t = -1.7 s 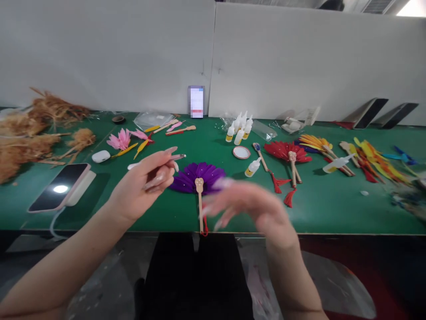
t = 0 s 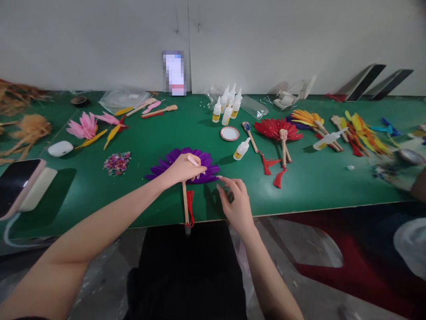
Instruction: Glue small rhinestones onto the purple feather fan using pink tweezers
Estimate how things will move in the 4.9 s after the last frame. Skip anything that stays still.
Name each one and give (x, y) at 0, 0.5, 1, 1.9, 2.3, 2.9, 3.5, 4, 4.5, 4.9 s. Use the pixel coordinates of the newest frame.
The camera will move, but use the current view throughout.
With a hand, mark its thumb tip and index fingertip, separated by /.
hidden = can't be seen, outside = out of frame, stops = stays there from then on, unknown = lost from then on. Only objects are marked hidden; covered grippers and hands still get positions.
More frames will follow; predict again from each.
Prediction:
pink tweezers: (196, 164) (198, 166) (198, 168) (198, 169) (197, 169) (196, 168) (194, 166) (184, 160) (161, 157) (129, 180)
left hand: (207, 168)/(203, 170) (208, 166)/(203, 168) (208, 167)/(202, 169) (207, 167)/(202, 169) (206, 167)/(202, 169) (205, 166)/(199, 170) (204, 164)/(197, 170) (195, 157)/(185, 166) (186, 155)/(170, 175) (165, 177)/(149, 197)
right hand: (221, 187)/(217, 178) (213, 186)/(209, 176) (211, 187)/(206, 177) (211, 187)/(206, 176) (212, 187)/(206, 176) (212, 188)/(206, 178) (212, 187)/(206, 175) (214, 188)/(208, 175) (184, 177)/(185, 169) (167, 183)/(168, 188)

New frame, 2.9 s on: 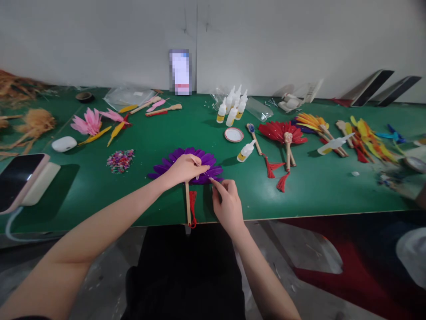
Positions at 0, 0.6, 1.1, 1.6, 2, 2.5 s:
pink tweezers: (200, 168) (198, 166) (189, 159) (168, 156) (137, 180) (86, 215)
left hand: (209, 166)/(203, 170) (208, 164)/(201, 170) (200, 157)/(190, 166) (194, 156)/(177, 176) (174, 178)/(156, 197) (108, 185)/(119, 219)
right hand: (216, 189)/(210, 179) (216, 189)/(210, 176) (218, 189)/(212, 176) (190, 178)/(191, 169) (175, 184)/(175, 189) (197, 183)/(192, 194)

